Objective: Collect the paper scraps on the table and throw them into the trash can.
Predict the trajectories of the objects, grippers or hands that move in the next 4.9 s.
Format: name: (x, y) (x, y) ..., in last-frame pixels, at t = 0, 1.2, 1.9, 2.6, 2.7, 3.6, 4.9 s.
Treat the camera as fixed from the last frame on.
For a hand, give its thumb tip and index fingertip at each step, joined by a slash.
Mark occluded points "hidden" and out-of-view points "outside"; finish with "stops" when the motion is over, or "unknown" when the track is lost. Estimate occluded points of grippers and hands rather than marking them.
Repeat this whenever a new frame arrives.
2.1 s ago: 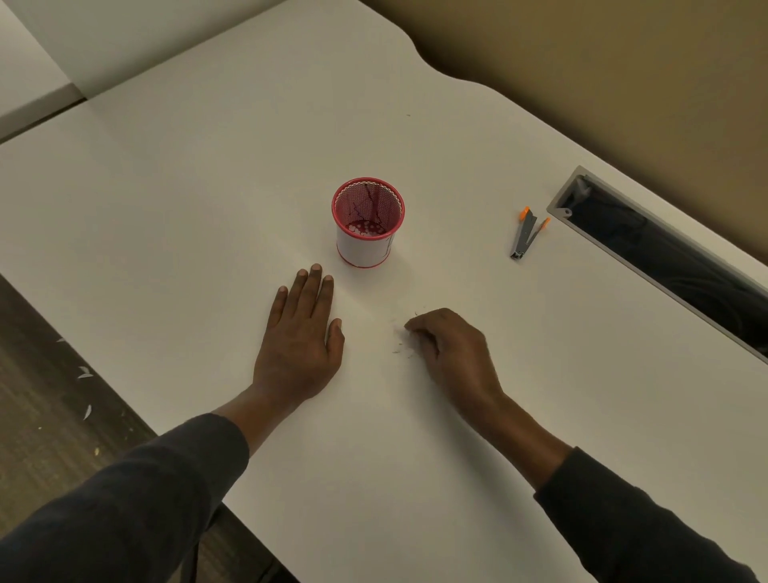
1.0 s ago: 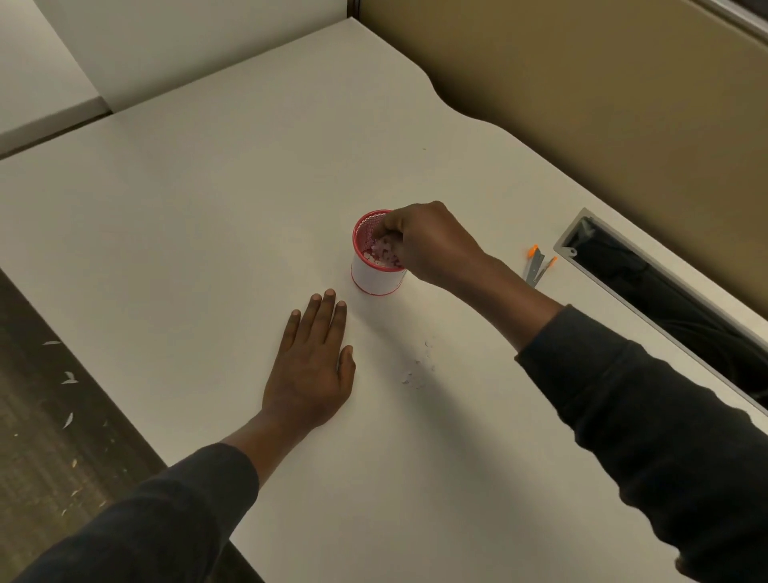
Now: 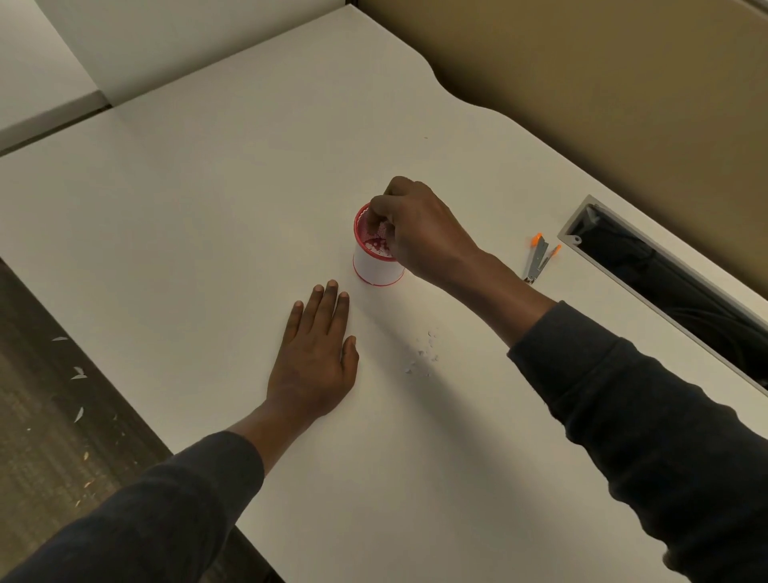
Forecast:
small white paper scraps: (422, 353) (422, 353) (422, 353) (428, 342) (427, 341) (424, 336) (414, 340)
right hand: (393, 227)/(376, 219) (388, 318)/(374, 306) (409, 452)/(398, 394) (427, 463)/(416, 398) (431, 437)/(420, 380) (415, 352)/(462, 316) (405, 361)/(436, 321)

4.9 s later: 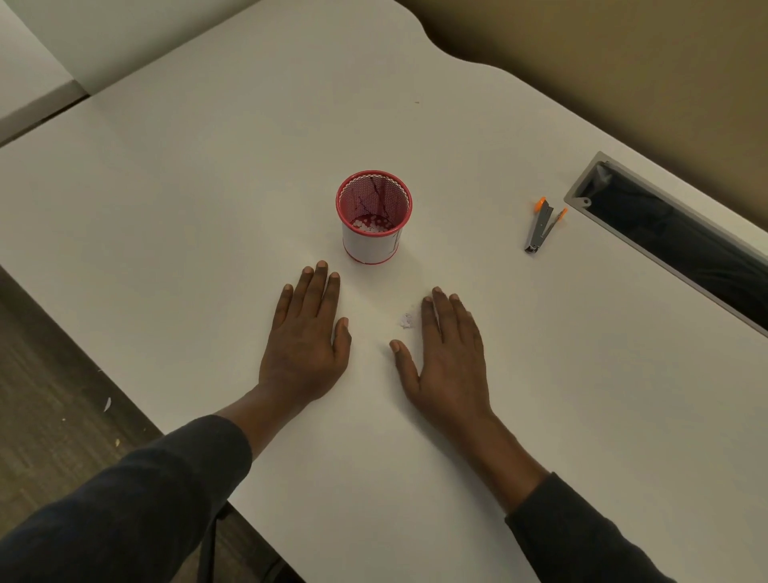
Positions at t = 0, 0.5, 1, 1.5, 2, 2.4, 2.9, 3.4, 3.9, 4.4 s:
small white paper scraps: (409, 319) (405, 322) (408, 321) (411, 320) (413, 318) (412, 224) (380, 200) (403, 325) stops
right hand: (399, 341)/(432, 298) (392, 345)/(409, 313) (408, 342)/(411, 307) (437, 350)/(414, 338) (422, 312)/(412, 310) (418, 215)/(413, 208) (398, 190)/(375, 191) (394, 186)/(370, 183) (381, 187)/(370, 177) (420, 373)/(451, 331)

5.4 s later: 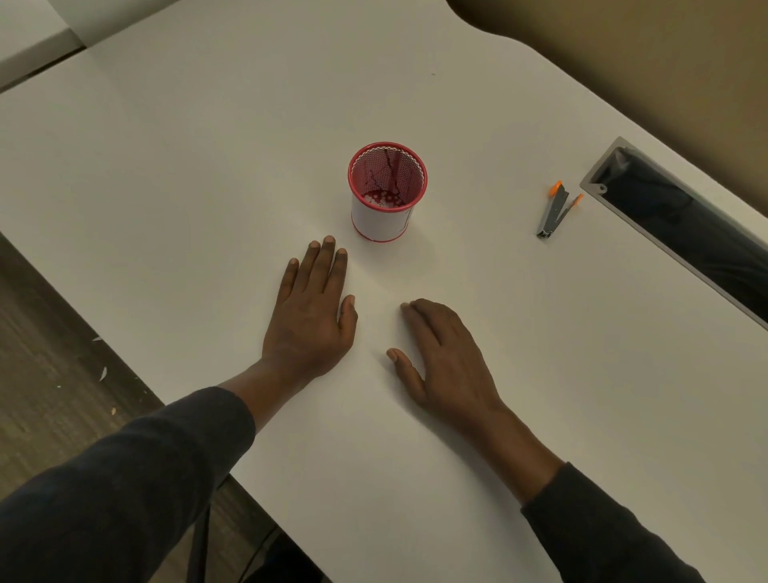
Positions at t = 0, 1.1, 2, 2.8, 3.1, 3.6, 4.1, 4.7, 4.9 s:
small white paper scraps: hidden (403, 314) hidden (421, 210) (391, 169) hidden hidden hidden hidden
right hand: (396, 347)/(412, 308) (390, 347)/(420, 298) (431, 335)/(410, 325) (427, 205)/(423, 205) (401, 153)/(389, 151) (405, 165)/(385, 159) (404, 151)/(382, 150) (404, 157)/(389, 155) (408, 158)/(391, 154)

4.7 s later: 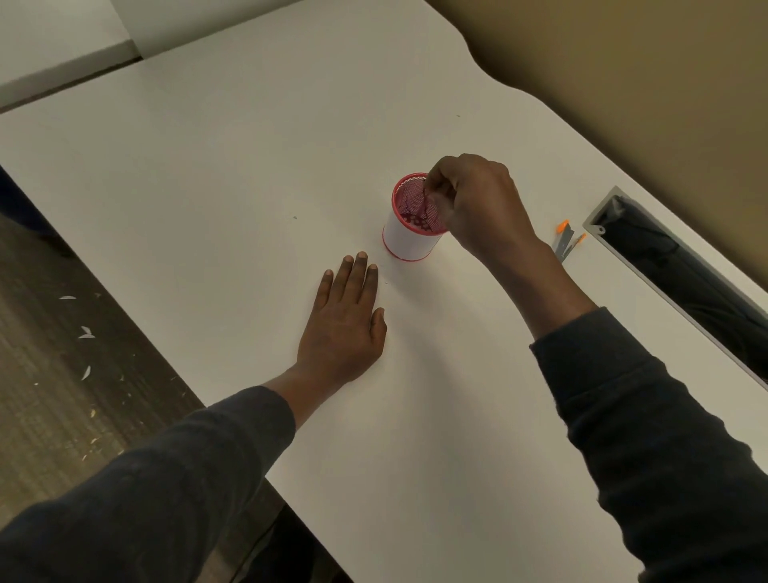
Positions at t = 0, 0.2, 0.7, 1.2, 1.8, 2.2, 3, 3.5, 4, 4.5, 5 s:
left hand: (378, 308)/(369, 263) (376, 309)/(368, 265) (338, 270)/(317, 228) (345, 266)/(310, 217) (385, 299)/(355, 243) (407, 321)/(388, 263) (439, 382)/(427, 307) (367, 283)/(353, 240) stops
right hand: (447, 189)/(432, 185) (450, 190)/(433, 184) (463, 184)/(465, 180) (476, 367)/(478, 356) (471, 398)/(488, 376) (469, 397)/(488, 375) (469, 397)/(488, 374) (407, 386)/(464, 347) (397, 303)/(407, 271) (439, 363)/(462, 312) (409, 366)/(443, 315)

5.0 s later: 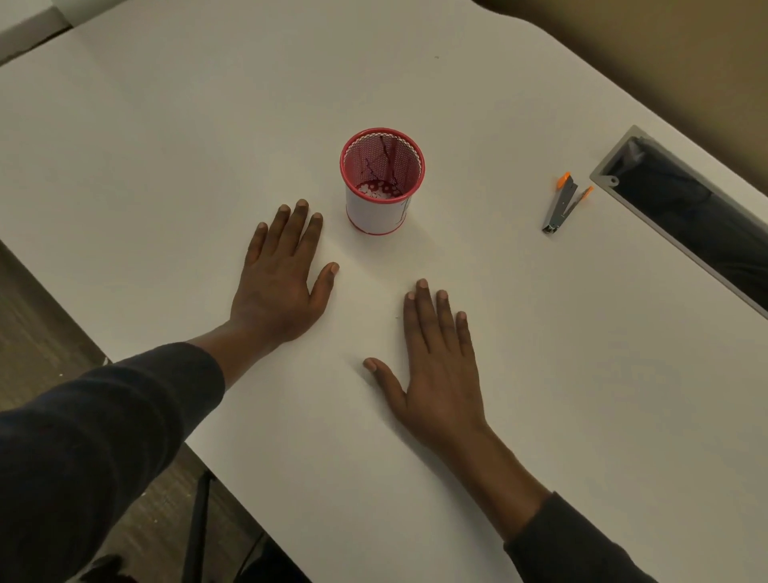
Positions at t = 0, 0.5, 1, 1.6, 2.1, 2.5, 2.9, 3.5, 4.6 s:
small white paper scraps: (397, 315) (394, 312) (395, 310) (392, 308) (409, 289) (398, 137) hidden hidden (374, 192)
right hand: (372, 356)/(414, 295) (384, 362)/(408, 319) (398, 319)/(415, 306) (403, 302)/(406, 311) (413, 284)/(413, 298) (407, 131)/(403, 152) (384, 161)/(385, 149) (389, 146)/(387, 122) (372, 345)/(416, 294)

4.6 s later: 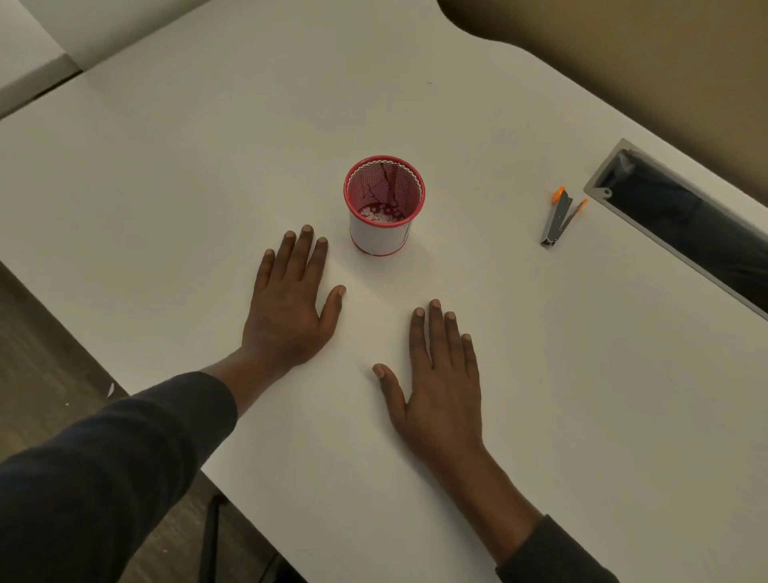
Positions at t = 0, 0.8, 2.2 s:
right hand: (382, 364)/(422, 312) (462, 358)/(444, 341) (546, 409)/(562, 385)

